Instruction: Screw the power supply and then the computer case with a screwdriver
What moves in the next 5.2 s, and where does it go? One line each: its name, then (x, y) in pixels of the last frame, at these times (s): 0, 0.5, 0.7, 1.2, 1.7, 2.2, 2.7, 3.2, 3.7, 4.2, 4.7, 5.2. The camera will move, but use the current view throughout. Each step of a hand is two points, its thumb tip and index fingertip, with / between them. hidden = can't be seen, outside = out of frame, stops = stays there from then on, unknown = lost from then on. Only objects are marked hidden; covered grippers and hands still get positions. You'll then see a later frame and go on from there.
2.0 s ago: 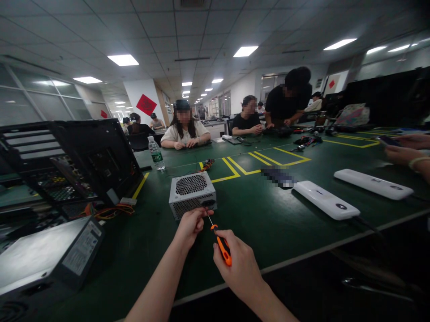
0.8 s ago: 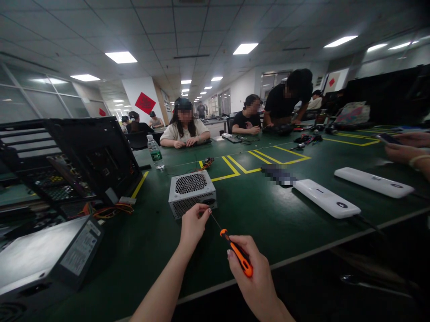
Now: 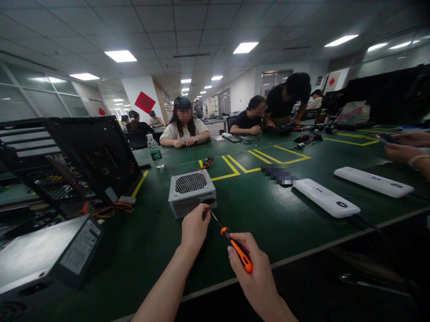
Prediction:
orange and black screwdriver: (232, 241) (232, 241) (232, 240) (237, 242) (238, 244) (238, 244) (239, 244) (239, 239) (236, 243) (230, 244) (219, 239) (220, 236)
left hand: (208, 212)/(210, 209) (210, 213)/(211, 211) (209, 215)/(211, 213) (213, 218)/(217, 213) (214, 219)/(218, 218) (214, 218)/(218, 218) (207, 211)/(209, 211) (214, 207)/(217, 214) (211, 208)/(213, 208) (209, 207)/(211, 208) (206, 206)/(207, 209) (204, 211)/(207, 208)
right hand: (232, 250)/(230, 241) (232, 248)/(230, 240) (232, 248)/(231, 242) (237, 249)/(235, 244) (240, 252)/(237, 247) (239, 252)/(238, 247) (240, 252)/(238, 246) (240, 249)/(238, 240) (237, 254)/(235, 241) (233, 257)/(228, 242) (222, 250)/(221, 241) (223, 243)/(223, 235)

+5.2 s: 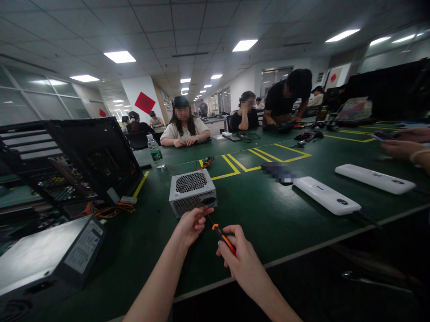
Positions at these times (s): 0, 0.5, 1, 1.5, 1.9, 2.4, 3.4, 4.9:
orange and black screwdriver: (220, 234) (221, 233) (219, 233) (219, 230) (219, 231) (217, 231) (249, 220) (262, 249)
left hand: (204, 211)/(207, 207) (203, 211)/(206, 206) (203, 211)/(207, 206) (203, 212)/(206, 206) (203, 211)/(206, 206) (205, 210)/(207, 206) (223, 208)/(225, 211) (229, 227)/(231, 229)
right hand: (223, 241)/(223, 234) (224, 239)/(224, 234) (222, 238)/(222, 234) (223, 236)/(222, 232) (223, 243)/(221, 231) (222, 232)/(219, 228) (256, 223)/(250, 218) (269, 257)/(261, 250)

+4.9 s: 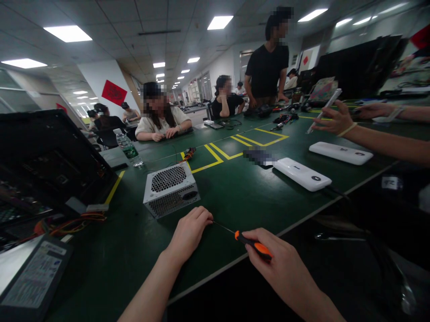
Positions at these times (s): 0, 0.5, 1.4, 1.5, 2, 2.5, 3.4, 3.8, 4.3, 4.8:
orange and black screwdriver: (243, 239) (236, 232) (208, 220) (207, 220) (204, 220) (203, 222) (198, 224) (198, 228) stops
left hand: (210, 221)/(213, 222) (202, 217)/(207, 215) (181, 205)/(186, 202) stops
right hand: (250, 247)/(242, 240) (241, 236)/(232, 229) (212, 226)/(206, 217) (211, 226)/(205, 217) (208, 225)/(202, 215) (206, 227)/(200, 218) (198, 229)/(197, 219) (197, 226)/(195, 224) (192, 230)/(196, 225) (198, 222)/(195, 226)

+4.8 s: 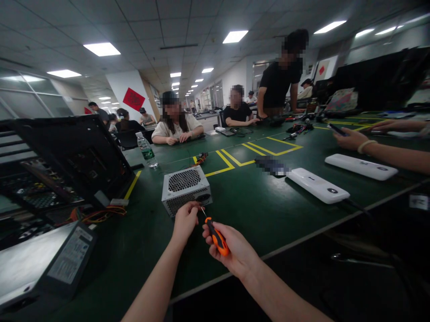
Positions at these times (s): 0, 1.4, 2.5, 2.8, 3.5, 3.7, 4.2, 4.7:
left hand: (198, 207)/(201, 205) (200, 203)/(203, 206) (195, 202)/(195, 187) stops
right hand: (213, 223)/(210, 226) (214, 223)/(211, 226) (211, 225)/(213, 222) (211, 233)/(212, 224) (206, 231)/(211, 224) (209, 225)/(210, 221) stops

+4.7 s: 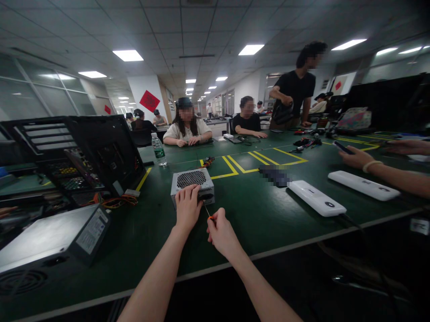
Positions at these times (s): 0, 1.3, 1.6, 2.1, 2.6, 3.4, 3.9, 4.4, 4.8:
left hand: (201, 200)/(201, 187) (201, 200)/(201, 187) (198, 201)/(198, 188) (200, 204)/(203, 202) (201, 202)/(205, 204) (206, 200)/(208, 205) stops
right hand: (210, 219)/(214, 219) (212, 217)/(211, 216) (210, 218)/(213, 218) (214, 220)/(213, 218) (214, 223)/(211, 219) (214, 236)/(206, 225) (207, 232)/(203, 224) (207, 237)/(206, 231) (208, 241)/(209, 237)

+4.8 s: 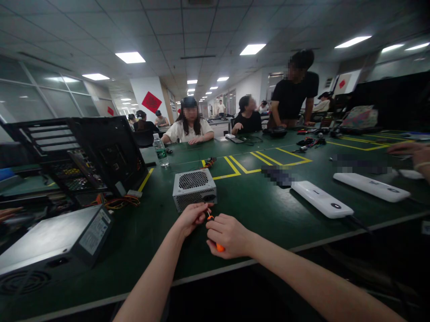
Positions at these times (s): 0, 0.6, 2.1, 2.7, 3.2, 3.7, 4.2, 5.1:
left hand: (208, 205)/(212, 205) (205, 208)/(209, 203) (208, 199)/(205, 188) (203, 202)/(205, 207) (207, 197)/(207, 202) stops
right hand: (210, 243)/(212, 239) (212, 239)/(210, 237) (211, 237)/(213, 232) (212, 236)/(212, 229) (212, 234)/(212, 230) (215, 235)/(215, 231) (214, 232)/(213, 228) (215, 235)/(214, 231)

